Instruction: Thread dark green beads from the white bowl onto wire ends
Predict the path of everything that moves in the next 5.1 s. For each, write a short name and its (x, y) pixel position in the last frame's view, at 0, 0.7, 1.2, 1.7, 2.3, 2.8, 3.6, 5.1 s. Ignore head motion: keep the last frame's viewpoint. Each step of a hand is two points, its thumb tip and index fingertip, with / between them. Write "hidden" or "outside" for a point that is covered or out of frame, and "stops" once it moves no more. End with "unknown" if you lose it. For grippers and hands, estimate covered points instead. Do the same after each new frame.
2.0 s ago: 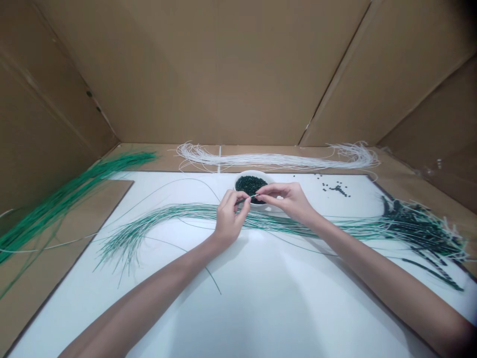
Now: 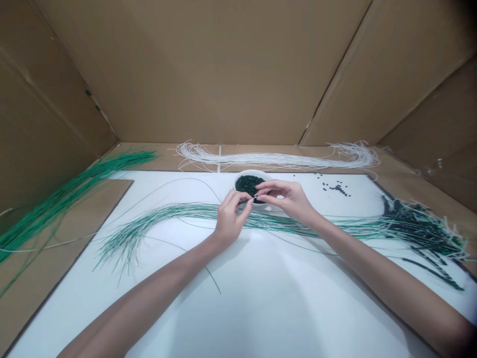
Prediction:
left hand: (250, 201)/(252, 202) (254, 204)/(255, 198) (250, 204)/(249, 191) (250, 189)/(250, 183) (246, 186)/(245, 185) (250, 190)/(248, 180) (246, 190)/(248, 188) (241, 193)/(241, 193)
right hand: (261, 197)/(256, 190) (261, 200)/(258, 201) (269, 190)/(265, 193) (280, 178)/(276, 181) (285, 177)/(281, 182) (282, 178)/(277, 184) (280, 183)/(275, 186) (252, 192)/(248, 194)

